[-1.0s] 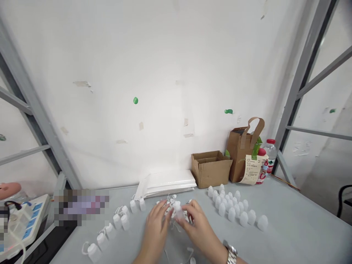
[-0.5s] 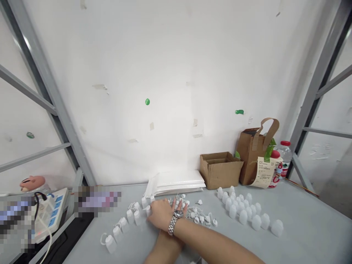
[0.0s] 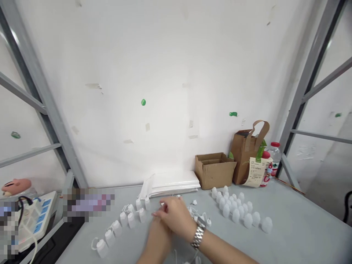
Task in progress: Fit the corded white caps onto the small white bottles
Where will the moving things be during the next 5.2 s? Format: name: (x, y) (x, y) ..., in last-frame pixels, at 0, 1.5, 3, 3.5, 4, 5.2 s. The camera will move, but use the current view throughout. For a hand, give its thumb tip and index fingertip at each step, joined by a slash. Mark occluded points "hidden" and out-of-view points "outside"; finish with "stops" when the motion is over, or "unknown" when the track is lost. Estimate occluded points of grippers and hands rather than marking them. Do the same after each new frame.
small white bottle: hidden (213, 213) (202, 210) (202, 208) hidden (191, 218)
right hand: (157, 208)/(159, 203) (211, 214)/(213, 213) (197, 208)/(200, 209) (197, 208)/(199, 208) (189, 214)/(188, 217) (189, 224)/(189, 219)

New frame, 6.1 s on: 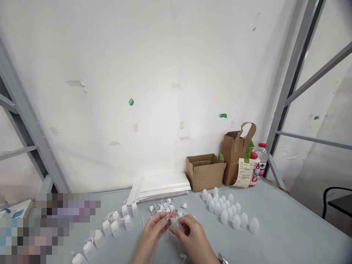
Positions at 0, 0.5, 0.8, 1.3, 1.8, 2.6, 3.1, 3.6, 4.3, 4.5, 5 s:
left hand: (170, 215)/(173, 217) (171, 217)/(172, 214) (168, 215)/(173, 211) (168, 215)/(173, 213) (170, 218)/(176, 213) (170, 220)/(176, 212) (166, 218)/(175, 208) (167, 217)/(174, 211) (168, 217)/(173, 207) stops
right hand: (175, 229)/(175, 229) (174, 230)/(173, 229) (174, 230)/(171, 225) (178, 228)/(176, 225) (174, 231)/(175, 230) (175, 233)/(172, 223) (167, 230)/(171, 233) (172, 233)/(172, 238) (168, 229)/(167, 228) (167, 233)/(173, 230) (166, 232)/(173, 232)

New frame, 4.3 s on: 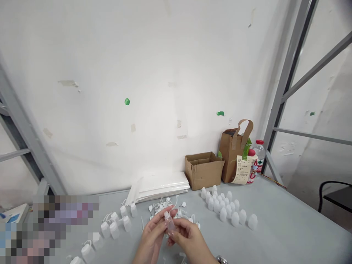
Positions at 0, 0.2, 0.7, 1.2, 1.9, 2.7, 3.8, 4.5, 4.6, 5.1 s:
small white bottle: (171, 224) (172, 226) (172, 225) (171, 225) (171, 227) (179, 215) (174, 231) (175, 224) (173, 221) (169, 223)
corded white cap: (167, 216) (169, 217) (169, 215) (168, 216) (168, 220) (176, 207) (167, 220) (167, 220) (167, 218) (164, 217)
left hand: (167, 216)/(172, 206) (167, 217)/(174, 207) (165, 219)/(174, 207) (164, 217)/(174, 208) (174, 224)/(177, 211) (155, 215)/(156, 218) (166, 215)/(168, 214) (165, 213)/(166, 217) (164, 212)/(165, 216) (162, 213)/(163, 213)
right hand: (167, 229)/(166, 228) (166, 233)/(173, 230) (165, 232)/(173, 232) (166, 232)/(173, 231) (167, 234)/(169, 229) (175, 220)/(180, 222) (176, 238)/(176, 237) (179, 211)/(176, 228) (178, 213)/(176, 223) (173, 219)/(171, 231)

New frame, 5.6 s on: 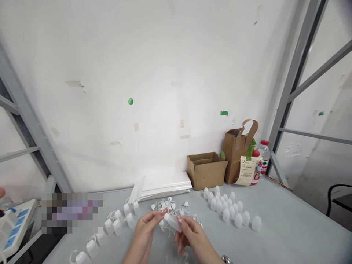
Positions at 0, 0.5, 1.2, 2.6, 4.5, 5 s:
small white bottle: (173, 223) (174, 223) (182, 214) (177, 222) (109, 249) (104, 246)
corded white cap: (167, 217) (168, 218) (174, 209) (170, 218) (110, 242) (103, 242)
left hand: (164, 211)/(167, 212) (166, 213)/(168, 212) (157, 205)/(163, 201) (163, 209)/(164, 208) unknown
right hand: (179, 217)/(175, 226) (176, 222)/(176, 227) (181, 216)/(180, 220) (177, 226)/(178, 229) (102, 263)/(117, 248) (93, 263)/(111, 246)

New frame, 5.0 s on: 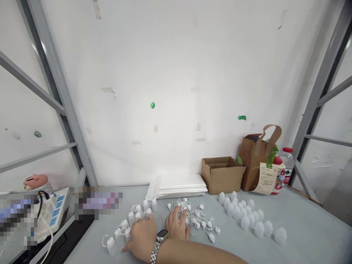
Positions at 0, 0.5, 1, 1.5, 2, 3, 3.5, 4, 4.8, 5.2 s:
small white bottle: hidden hidden (228, 201) (227, 201) (220, 207) (214, 214) (214, 214) (216, 211) (192, 225) (194, 225)
corded white cap: hidden hidden hidden hidden hidden (177, 209) (175, 213) (176, 213) (188, 216) (190, 216)
right hand: (118, 250)/(132, 237) (161, 221)/(163, 212) (228, 200)/(231, 204) (230, 201)/(231, 205) (217, 207)/(218, 211) (216, 214)/(213, 213) (217, 216)/(213, 214) (214, 212)/(213, 209) (195, 236)/(189, 225) (194, 234)/(192, 228)

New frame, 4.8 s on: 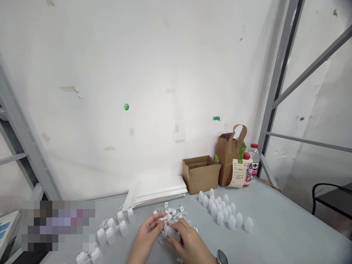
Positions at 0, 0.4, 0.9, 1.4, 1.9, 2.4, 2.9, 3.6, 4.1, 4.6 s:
left hand: (166, 220)/(167, 215) (166, 221)/(168, 213) (168, 220)/(170, 215) (164, 220)/(169, 216) (166, 222)/(171, 216) (166, 224)/(173, 218) (163, 222)/(170, 219) (164, 224)/(170, 220) (167, 223)/(173, 219) (168, 223)/(173, 220)
right hand: (173, 241)/(167, 231) (172, 239)/(170, 233) (172, 241)/(175, 236) (171, 239)/(174, 235) (173, 235)/(175, 233) (169, 238)/(171, 237) (166, 237)/(170, 237) (168, 236)/(171, 241) (166, 236)/(173, 237) (164, 238)/(168, 237)

